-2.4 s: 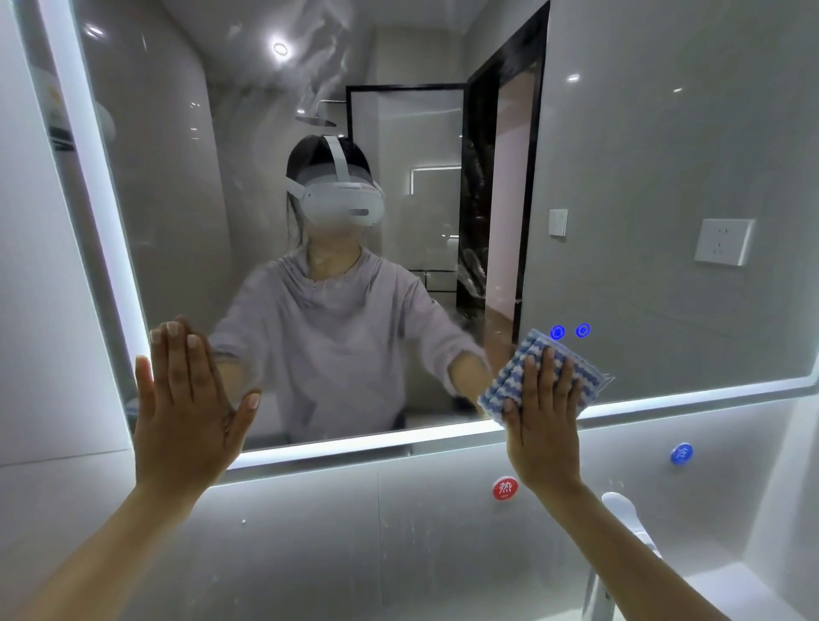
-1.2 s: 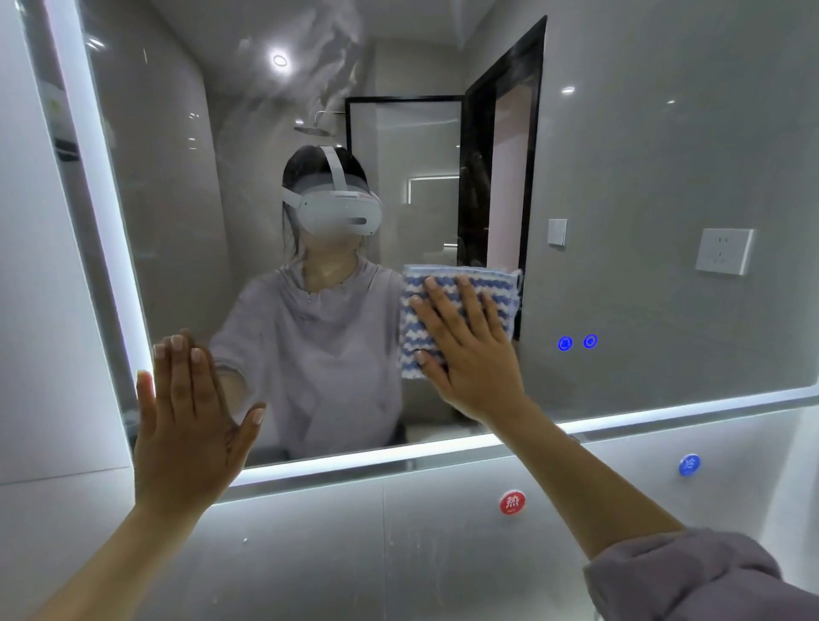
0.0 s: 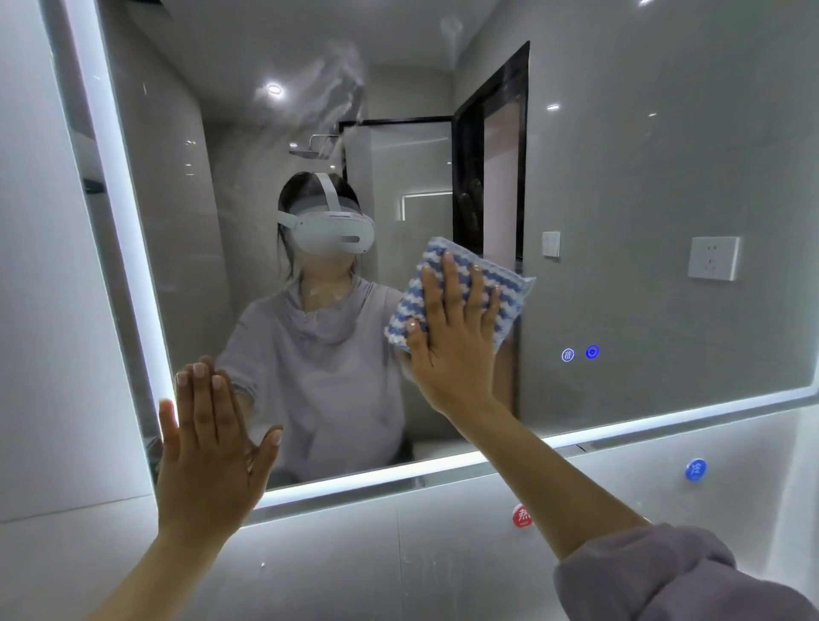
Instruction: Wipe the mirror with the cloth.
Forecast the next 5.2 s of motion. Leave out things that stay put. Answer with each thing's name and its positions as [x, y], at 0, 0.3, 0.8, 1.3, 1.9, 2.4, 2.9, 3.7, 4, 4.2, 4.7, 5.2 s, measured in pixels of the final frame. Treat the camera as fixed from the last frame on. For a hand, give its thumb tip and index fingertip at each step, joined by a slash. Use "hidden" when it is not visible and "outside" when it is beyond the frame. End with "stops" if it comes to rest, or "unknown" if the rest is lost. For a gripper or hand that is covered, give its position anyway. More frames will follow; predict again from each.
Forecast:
blue and white zigzag cloth: [457, 305] [378, 317] [444, 303] [565, 290] [383, 294] [311, 303] [465, 288] [488, 294] [377, 290] [311, 283] [191, 283] [252, 280]
left hand: [278, 422]/[212, 371] [280, 422]/[213, 370] [276, 421]/[210, 372] [278, 418]/[217, 371] [278, 418]/[217, 370] [276, 413]/[219, 368] [278, 418]/[215, 370] [274, 418]/[212, 374] [273, 421]/[214, 369] [274, 420]/[218, 372] [268, 418]/[226, 391] [275, 420]/[221, 373]
right hand: [415, 314]/[435, 262] [334, 339]/[337, 284] [405, 328]/[404, 273] [526, 299]/[540, 255] [332, 316]/[342, 258] [271, 335]/[266, 276] [433, 311]/[422, 263] [447, 306]/[467, 255] [333, 313]/[347, 251] [265, 308]/[277, 245] [138, 316]/[143, 248] [218, 321]/[208, 251]

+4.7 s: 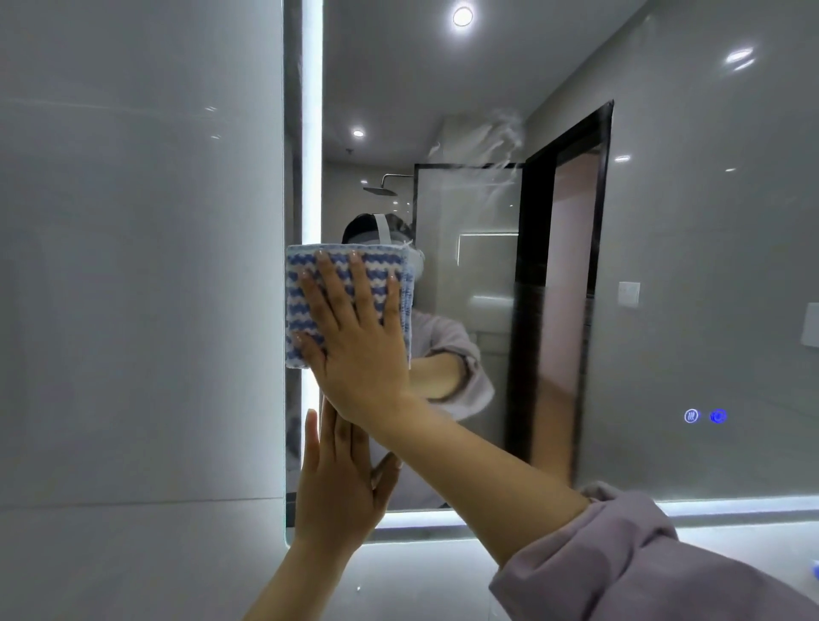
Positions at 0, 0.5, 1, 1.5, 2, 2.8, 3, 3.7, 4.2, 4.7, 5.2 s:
blue and white zigzag cloth: [348, 307] [401, 309] [510, 318] [482, 322] [343, 302] [397, 339] [422, 370] [325, 318] [322, 298] [324, 185] [320, 304]
left hand: [394, 440]/[348, 408] [397, 443]/[349, 391] [384, 444]/[321, 379] [364, 444]/[304, 378] [363, 444]/[304, 377] [362, 446]/[304, 380] stops
right hand: [304, 332]/[316, 273] [369, 343]/[368, 281] [472, 347]/[478, 289] [438, 349]/[449, 288] [300, 341]/[304, 276] [369, 384]/[366, 320] [395, 409]/[387, 350] [303, 363]/[282, 310] [295, 343]/[268, 288] [290, 226]/[283, 162] [290, 349]/[278, 284]

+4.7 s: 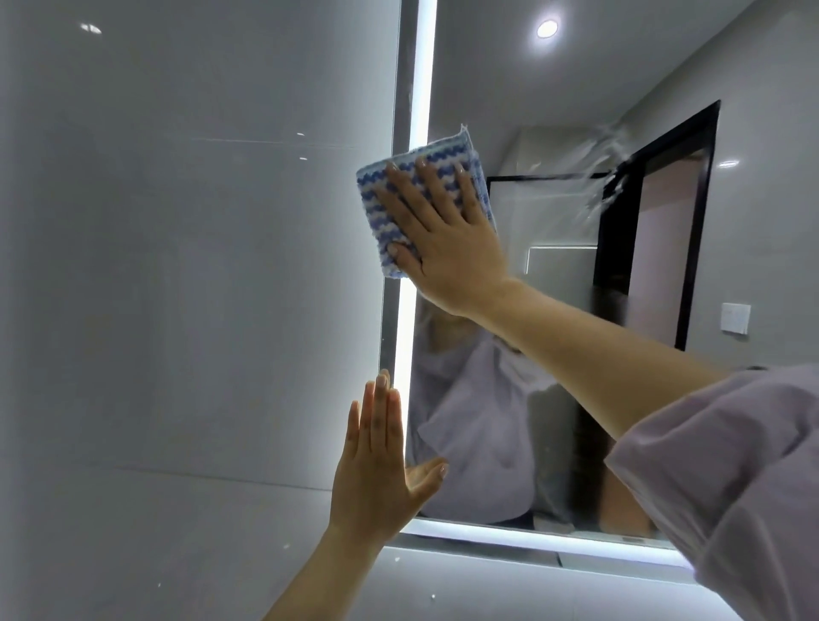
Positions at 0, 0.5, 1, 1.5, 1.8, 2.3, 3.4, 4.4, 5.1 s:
blue and white zigzag cloth: [426, 204] [415, 315] [441, 179] [437, 270] [503, 263] [706, 275] [520, 292] outside [704, 272]
left hand: [446, 458]/[392, 389] [446, 452]/[392, 390] [447, 457]/[389, 394] [447, 454]/[388, 388] [437, 443]/[386, 389] [443, 409]/[393, 355] [458, 352]/[411, 295] [441, 359]/[405, 297] [450, 355]/[406, 301]
right hand: [393, 241]/[390, 184] [386, 356]/[379, 294] [403, 214]/[412, 150] [404, 307]/[409, 242] [468, 294]/[480, 232] [651, 299]/[677, 237] [486, 319]/[499, 261] [818, 328]/outside [650, 285]/[694, 232]

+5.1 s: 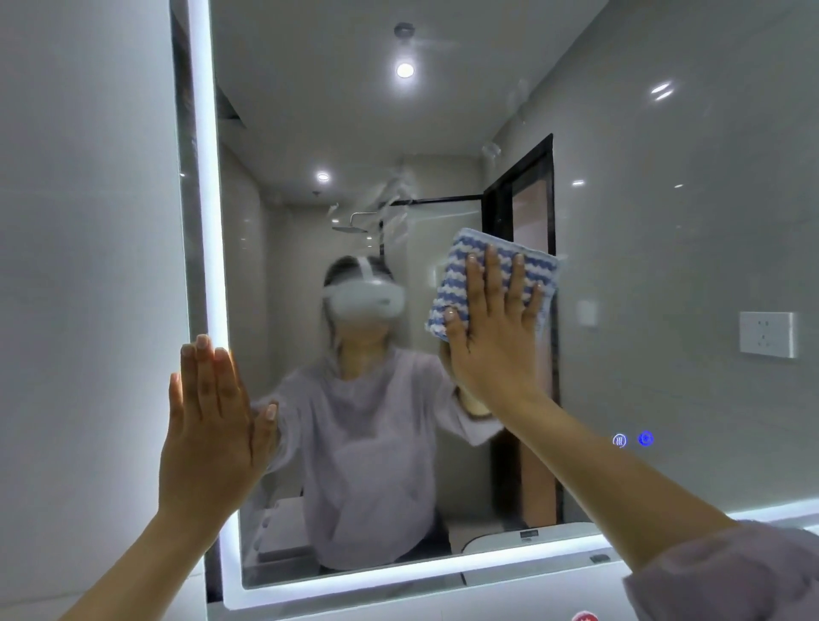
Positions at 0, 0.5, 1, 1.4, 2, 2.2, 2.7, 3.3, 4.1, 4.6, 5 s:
blue and white zigzag cloth: [493, 292] [340, 297] [465, 282] [587, 279] [551, 276] [490, 270] [367, 282] [494, 273] [533, 295] [349, 308] [284, 268]
right hand: [454, 308]/[482, 258] [305, 327]/[313, 266] [431, 307]/[445, 250] [550, 292]/[574, 247] [509, 290]/[540, 239] [448, 290]/[472, 237] [330, 314]/[340, 250] [456, 300]/[476, 242] [488, 314]/[519, 264] [305, 338]/[321, 276] [237, 301]/[249, 237]

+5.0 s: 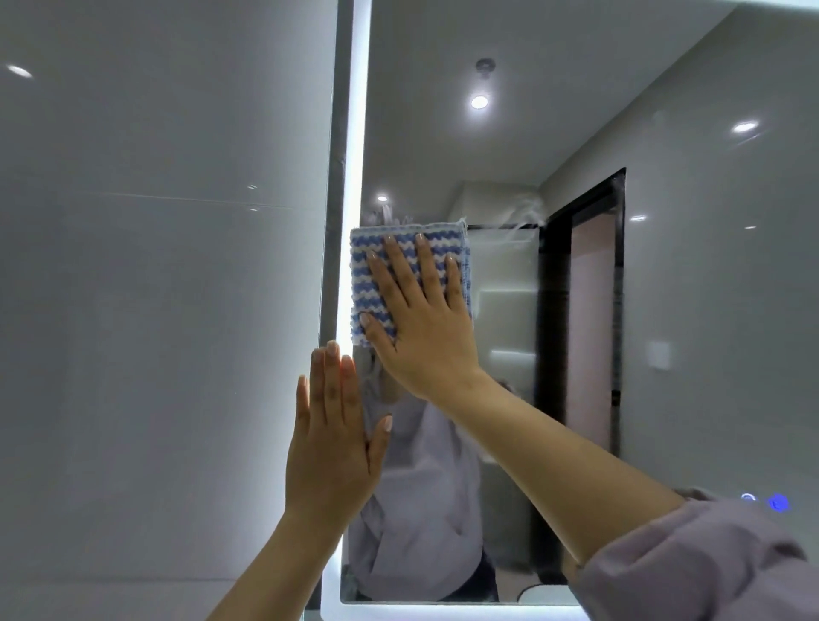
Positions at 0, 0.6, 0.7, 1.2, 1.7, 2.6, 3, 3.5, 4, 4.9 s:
blue and white zigzag cloth: [411, 284] [387, 239] [389, 239] [550, 217] [638, 223] [384, 226] [482, 214] [678, 231] [648, 234] [583, 282]
right hand: [366, 312]/[381, 252] [346, 274]/[359, 211] [350, 273]/[360, 210] [508, 239]/[531, 182] [590, 239]/[624, 188] [343, 263]/[356, 196] [447, 250]/[457, 187] [634, 246]/[666, 193] [606, 245]/[642, 199] [546, 316]/[561, 256]

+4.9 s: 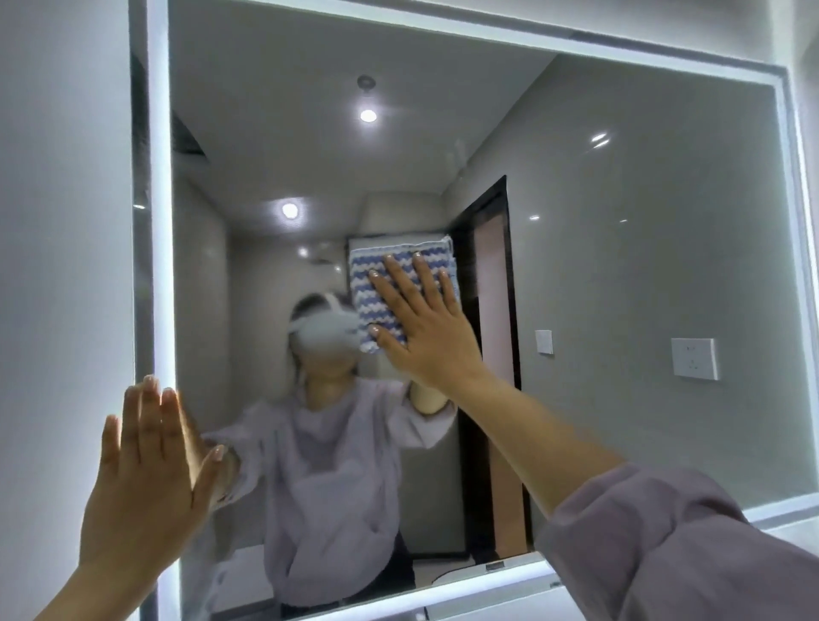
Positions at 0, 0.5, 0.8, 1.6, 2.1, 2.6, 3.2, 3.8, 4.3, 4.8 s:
blue and white zigzag cloth: [404, 293] [519, 276] [521, 278] [521, 277] [570, 247] [565, 241] [403, 218] [463, 196] [554, 190] [525, 178]
left hand: [219, 453]/[160, 404] [342, 412]/[260, 388] [404, 397]/[346, 349] [422, 352]/[365, 307] stops
right hand: [377, 327]/[382, 271] [486, 300]/[496, 249] [489, 301]/[502, 247] [489, 302]/[498, 250] [541, 271]/[553, 221] [531, 258]/[551, 211] [370, 247]/[374, 189] [433, 223]/[437, 166] [522, 204]/[545, 158] [486, 190]/[512, 144]

